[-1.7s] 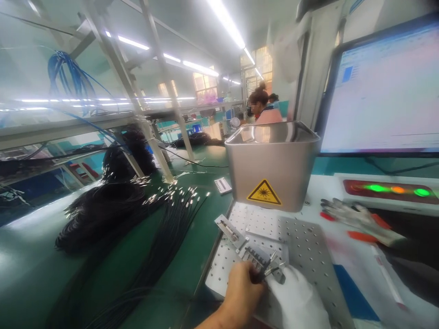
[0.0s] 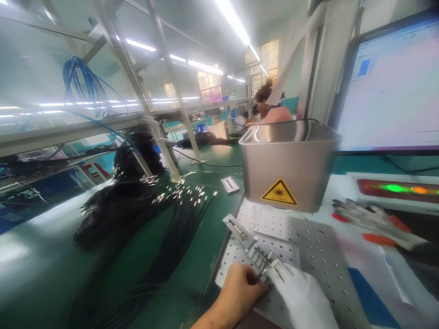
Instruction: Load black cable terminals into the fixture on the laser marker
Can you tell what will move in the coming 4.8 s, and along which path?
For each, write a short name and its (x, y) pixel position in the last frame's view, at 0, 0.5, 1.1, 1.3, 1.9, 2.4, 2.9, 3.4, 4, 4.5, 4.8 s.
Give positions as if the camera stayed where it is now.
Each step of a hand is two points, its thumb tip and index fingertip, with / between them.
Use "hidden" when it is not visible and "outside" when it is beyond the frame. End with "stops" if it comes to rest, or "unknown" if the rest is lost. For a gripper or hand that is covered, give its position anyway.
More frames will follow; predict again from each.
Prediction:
bunch of black cables with metal terminals: (257, 277) (251, 269) (255, 272) (255, 272) (248, 268) (254, 263) (259, 263) (259, 267) (257, 272) (255, 271) (259, 268)
left hand: (261, 286)/(254, 290) (251, 278)/(248, 278) (255, 281)/(252, 281) (256, 282)/(253, 282) (245, 275)/(248, 276) (250, 271)/(250, 266) (254, 268)/(253, 268) (257, 273)/(254, 267) (255, 266)/(254, 265) (243, 267)/(249, 269) (253, 275)/(254, 277)
right hand: (288, 285)/(267, 271) (289, 288)/(268, 271) (287, 283)/(268, 271) (287, 285)/(265, 269) (287, 286)/(264, 268) (285, 287)/(263, 268) (281, 286)/(262, 266) (280, 278)/(261, 266) (284, 277)/(263, 266) (284, 278)/(261, 265) (275, 266)/(263, 262)

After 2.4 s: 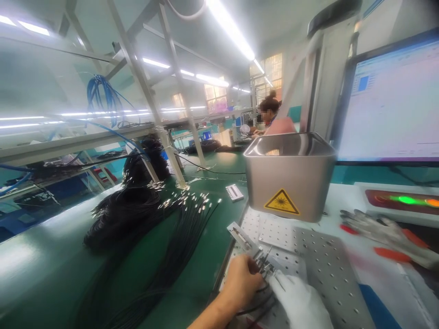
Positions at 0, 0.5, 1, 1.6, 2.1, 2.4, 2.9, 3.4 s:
bunch of black cables with metal terminals: (259, 273) (264, 273) (264, 278) (262, 283) (260, 282) (264, 279) (261, 284) (259, 281)
left hand: (255, 281)/(255, 276) (259, 278)/(258, 278) (262, 284)/(259, 278) (260, 277)/(259, 275) (247, 277)/(254, 280) (259, 287)/(260, 288) (251, 287)/(258, 283) (252, 284)/(255, 278)
right hand: (292, 301)/(268, 279) (288, 300)/(267, 278) (286, 291)/(267, 277) (291, 290)/(269, 277) (290, 292)/(267, 277) (281, 278)/(269, 273) (284, 278)/(265, 272) (272, 268)/(270, 267)

